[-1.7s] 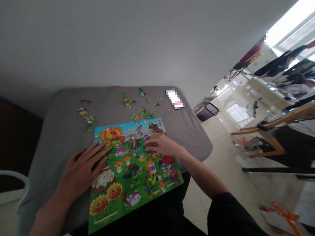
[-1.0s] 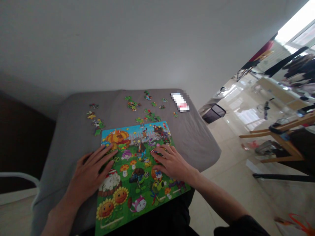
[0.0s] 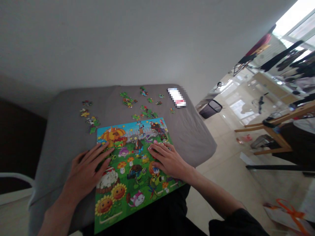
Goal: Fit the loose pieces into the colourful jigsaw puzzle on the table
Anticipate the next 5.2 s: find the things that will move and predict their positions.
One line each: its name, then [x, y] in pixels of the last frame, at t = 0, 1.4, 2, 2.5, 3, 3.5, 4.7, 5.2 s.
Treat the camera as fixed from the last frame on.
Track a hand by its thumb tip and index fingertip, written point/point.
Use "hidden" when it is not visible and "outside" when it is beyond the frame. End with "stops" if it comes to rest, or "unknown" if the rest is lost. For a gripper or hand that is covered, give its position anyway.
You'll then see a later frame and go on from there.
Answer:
green and orange puzzle piece: [172, 110] [172, 110] [172, 110] [172, 110] [171, 110] [174, 116] [162, 148] [160, 146]
right hand: [152, 164]/[147, 151] [149, 162]/[146, 149] [159, 149]/[153, 141] [163, 150]/[156, 145] [171, 113]/[171, 105] [170, 117]/[169, 112] [163, 148]/[159, 148] [163, 148]/[154, 142]

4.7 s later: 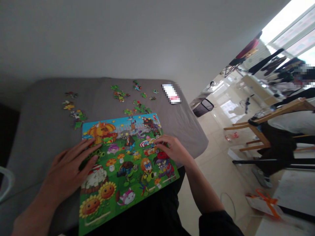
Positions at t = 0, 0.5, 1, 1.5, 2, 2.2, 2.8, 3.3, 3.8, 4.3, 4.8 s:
dark brown puzzle piece: [153, 98] [153, 98] [153, 98] [153, 98] [153, 98] [153, 98] [153, 98] [155, 101] [162, 144] [159, 135] [149, 124]
right hand: [156, 144]/[152, 145] [156, 145]/[147, 138] [157, 153]/[150, 147] [157, 157]/[150, 150] [161, 157]/[152, 148] [157, 162]/[151, 150] [155, 110]/[151, 104] [152, 104]/[153, 103] [163, 147]/[159, 141] [161, 137]/[156, 133] [153, 125]/[148, 123]

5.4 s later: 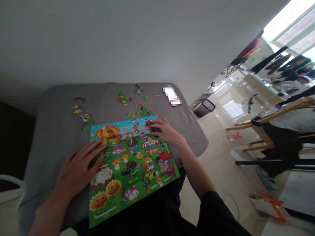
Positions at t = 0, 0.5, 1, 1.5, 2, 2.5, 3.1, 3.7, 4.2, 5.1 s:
dark brown puzzle piece: [150, 126] [156, 125] [158, 132] [156, 130] stops
green and red puzzle piece: hidden hidden hidden hidden hidden hidden hidden [148, 112] [148, 110] [162, 147]
left hand: [101, 154]/[105, 146] [100, 156]/[105, 147] [100, 155]/[105, 146] [100, 154]/[104, 146] [100, 155]/[105, 146] [100, 155]/[105, 147] [99, 156]/[106, 147] [105, 142]/[110, 134] [105, 122]/[107, 118] [129, 147]/[135, 132]
right hand: [153, 134]/[148, 128] [157, 127]/[154, 124] [160, 135]/[157, 134] [159, 133]/[152, 130] [159, 134]/[150, 131] [158, 136]/[153, 130] [156, 122]/[154, 122] [143, 115]/[141, 110] [145, 109]/[143, 107] [165, 149]/[164, 148]

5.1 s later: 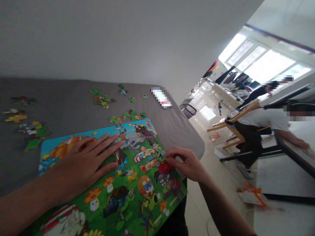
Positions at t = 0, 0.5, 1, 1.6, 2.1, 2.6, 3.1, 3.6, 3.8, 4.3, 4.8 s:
grey-green puzzle piece: [145, 96] [145, 96] [145, 96] [145, 96] [145, 96] [145, 96] [145, 96] [145, 96] [143, 98] [148, 118] [158, 152]
right hand: [166, 160]/[164, 158] [163, 156]/[168, 158] [165, 153]/[166, 156] [164, 159]/[163, 157] [162, 158]/[160, 150] [165, 158]/[157, 161] [167, 162]/[163, 168] [144, 103]/[140, 97] [143, 100]/[139, 94] [160, 127]/[154, 132] [161, 155]/[158, 166]

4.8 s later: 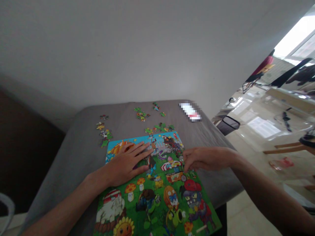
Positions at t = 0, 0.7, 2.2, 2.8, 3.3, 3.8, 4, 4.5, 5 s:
grey-green puzzle piece: [185, 163] [186, 161] [185, 160] [177, 155] stops
grey-purple and yellow puzzle piece: [103, 134] [103, 134] [103, 134] [103, 134] [104, 132] [106, 130] [122, 143] [182, 189] [186, 191]
left hand: [150, 168]/[154, 150] [146, 169]/[153, 150] [147, 169]/[154, 150] [144, 170]/[150, 150] [109, 132]/[109, 128] [110, 128]/[107, 130] [131, 142]/[129, 143] [177, 189]/[183, 191] [180, 198]/[186, 191]
right hand: [188, 166]/[185, 177] [187, 175]/[180, 164] [184, 171]/[180, 159] [162, 133]/[158, 128] [169, 129]/[164, 129] [177, 162]/[160, 139] [184, 166]/[163, 137] [180, 162]/[163, 136] [181, 162]/[164, 136]

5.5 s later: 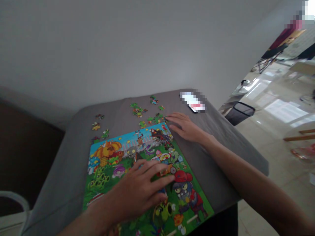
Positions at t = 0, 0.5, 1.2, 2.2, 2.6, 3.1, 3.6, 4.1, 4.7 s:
yellow and green puzzle piece: hidden hidden [160, 121] [111, 221] [109, 219] [109, 214] [112, 215] outside [115, 212]
left hand: [165, 195]/[173, 178] [136, 162]/[140, 144] [139, 161]/[141, 144] [133, 147]/[139, 144] [133, 148]/[139, 145] [134, 148]/[140, 144] [134, 149]/[139, 144] [121, 217]/[143, 162] [122, 217]/[148, 170]
right hand: [170, 126]/[163, 119] [159, 121]/[156, 118] [159, 123]/[162, 122] [115, 218]/[110, 229] [113, 214]/[107, 225] [118, 204]/[102, 219] [118, 224]/[108, 217] outside [132, 220]/[111, 224]

